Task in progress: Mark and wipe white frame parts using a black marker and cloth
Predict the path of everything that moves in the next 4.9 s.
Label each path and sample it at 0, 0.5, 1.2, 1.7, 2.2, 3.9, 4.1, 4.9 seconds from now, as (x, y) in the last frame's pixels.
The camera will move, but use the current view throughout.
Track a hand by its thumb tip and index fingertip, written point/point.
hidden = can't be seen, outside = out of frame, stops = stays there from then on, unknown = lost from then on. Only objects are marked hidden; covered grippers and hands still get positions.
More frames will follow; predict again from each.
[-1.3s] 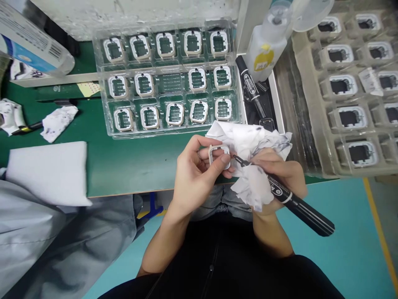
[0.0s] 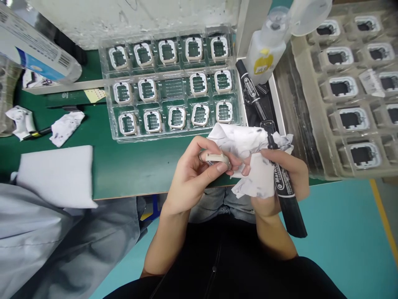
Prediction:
black marker: (287, 189) (285, 189) (281, 181) (276, 183) hidden (394, 183) outside (293, 38)
stained white cloth: (252, 158) (251, 158) (248, 157) (245, 157) hidden (274, 148) (271, 134) (252, 125)
white frame part: (216, 159) (211, 157) (215, 154) (217, 155) (216, 152) (225, 199) (205, 176) (207, 169)
left hand: (230, 162)/(216, 156) (222, 158)/(210, 152) (228, 150)/(216, 144) (229, 150)/(217, 146) (225, 152)/(216, 148) (248, 185)/(257, 181) (225, 164)/(230, 163) (226, 160)/(231, 162)
right hand: (259, 180)/(264, 152) (257, 181)/(263, 156) (249, 167)/(266, 149) (259, 172)/(259, 148) unknown

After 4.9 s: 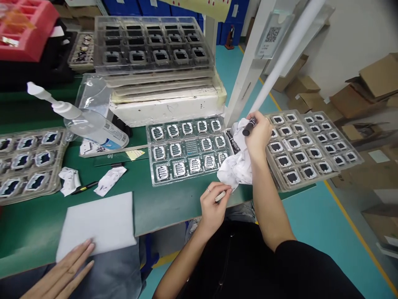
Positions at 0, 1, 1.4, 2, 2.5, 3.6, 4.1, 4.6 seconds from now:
black marker: (249, 127) (259, 184) (255, 207) (263, 216) (276, 218) (284, 217) (281, 212) (272, 207)
stained white cloth: (238, 164) (236, 174) (238, 182) (243, 188) (248, 193) (253, 193) (251, 189) (246, 188)
white frame part: (220, 196) (218, 194) (217, 208) (233, 229) (229, 227) (235, 203) (241, 214) (225, 192)
left hand: (230, 188)/(232, 189) (236, 190)/(224, 176) (225, 194)/(228, 194) (237, 216)/(242, 212) (244, 221)/(247, 214) (250, 197)/(251, 199) (253, 207)/(256, 206) (246, 190)/(232, 191)
right hand: (249, 123)/(246, 122) (242, 165)/(245, 165) (237, 195)/(244, 195) (251, 210)/(255, 199) (262, 209)/(266, 202) (268, 205)/(271, 202) (262, 196)/(270, 198) (250, 186)/(257, 197)

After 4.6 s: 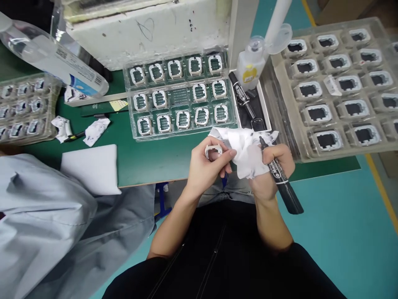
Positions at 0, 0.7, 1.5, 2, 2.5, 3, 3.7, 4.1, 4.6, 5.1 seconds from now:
black marker: (282, 179) (259, 177) (260, 183) (269, 175) (259, 173) (255, 175) (294, 166) (288, 163) (281, 166) (277, 167)
stained white cloth: (245, 151) (234, 145) (236, 147) (235, 150) (231, 145) (229, 145) (244, 150) (240, 148) (237, 147) (235, 147)
white frame part: (213, 153) (217, 153) (222, 157) (214, 153) (217, 155) (220, 158) (213, 151) (208, 151) (204, 149) (204, 149)
left hand: (244, 151)/(225, 153) (235, 153)/(222, 153) (229, 161)/(223, 160) (238, 151)/(218, 155) (235, 159)/(221, 158) (228, 163)/(223, 162) (239, 151)/(219, 155) (230, 147)/(217, 146) (220, 144)/(205, 141) (221, 145)/(203, 143)
right hand: (250, 147)/(260, 165) (224, 153)/(238, 166) (231, 159)/(239, 170) (228, 151)/(248, 165) (220, 153)/(237, 163) (218, 153)/(234, 165) (266, 148)/(278, 159) (261, 141)/(274, 156) (246, 143)/(262, 157) (239, 145)/(258, 161)

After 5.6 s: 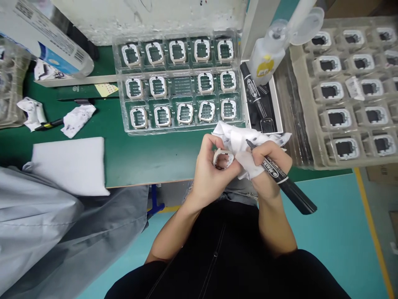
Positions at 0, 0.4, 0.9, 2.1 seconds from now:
black marker: (282, 179) (279, 178) (285, 173) (291, 173)
white frame part: (223, 159) (225, 161) (233, 162) (218, 153)
left hand: (245, 161)/(219, 152) (244, 164)/(225, 155) (244, 167)/(234, 156) (248, 152)/(219, 148)
right hand: (234, 154)/(254, 167) (231, 155)/(250, 166) (237, 152)/(256, 163) (248, 143)/(266, 159)

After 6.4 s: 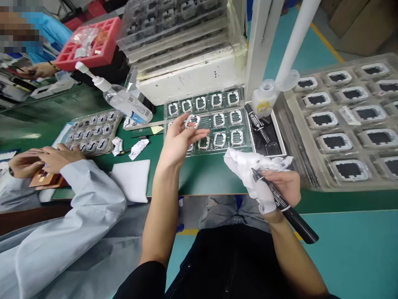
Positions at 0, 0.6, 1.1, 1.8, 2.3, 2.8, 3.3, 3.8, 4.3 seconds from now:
black marker: (285, 207) (284, 206) (284, 207) (283, 205) (283, 206) (282, 206) (286, 206) (274, 196) (268, 194)
white frame part: (192, 123) (204, 121) (203, 122) (198, 121) (199, 122) (200, 123) stops
white frame part: (219, 120) (219, 120) (219, 120) (219, 120) (219, 120) (221, 119) (228, 167) (229, 165) (234, 169)
left hand: (197, 126)/(193, 117) (209, 123)/(206, 122) (211, 126)/(204, 125) (205, 123)/(191, 112) (216, 123)/(213, 124) (226, 125)/(219, 125) (245, 174)/(234, 156) (239, 168)/(233, 156) (242, 170)/(237, 163)
right hand: (255, 184)/(265, 177) (256, 185)/(264, 177) (256, 185)/(264, 177) (256, 183)/(263, 177) (256, 183)/(264, 176) (255, 183)/(262, 179) (261, 190)/(264, 184) (249, 189)/(255, 174) (245, 185)/(250, 175)

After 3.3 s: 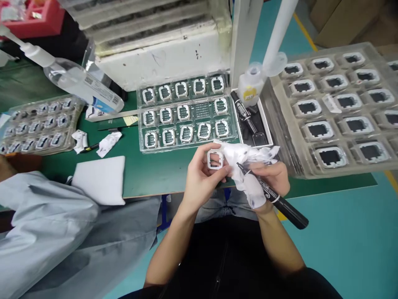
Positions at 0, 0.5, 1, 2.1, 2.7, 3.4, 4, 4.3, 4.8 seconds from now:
black marker: (274, 197) (262, 188) (257, 187) (257, 187) (257, 188) (254, 190) (258, 188) stops
stained white cloth: (248, 165) (240, 163) (238, 160) (240, 157) stops
white frame part: (215, 159) (216, 158) (221, 161) stops
left hand: (233, 166)/(221, 148) (226, 161)/(219, 148) (229, 163)/(224, 155) (225, 164)/(226, 159) (226, 163)/(227, 159) (225, 163)/(227, 160) stops
right hand: (249, 182)/(252, 175) (237, 182)/(243, 166) (233, 178)/(238, 168) (230, 168)/(234, 169) (229, 169)/(234, 168) (227, 168)/(230, 167) (230, 166)/(234, 168) stops

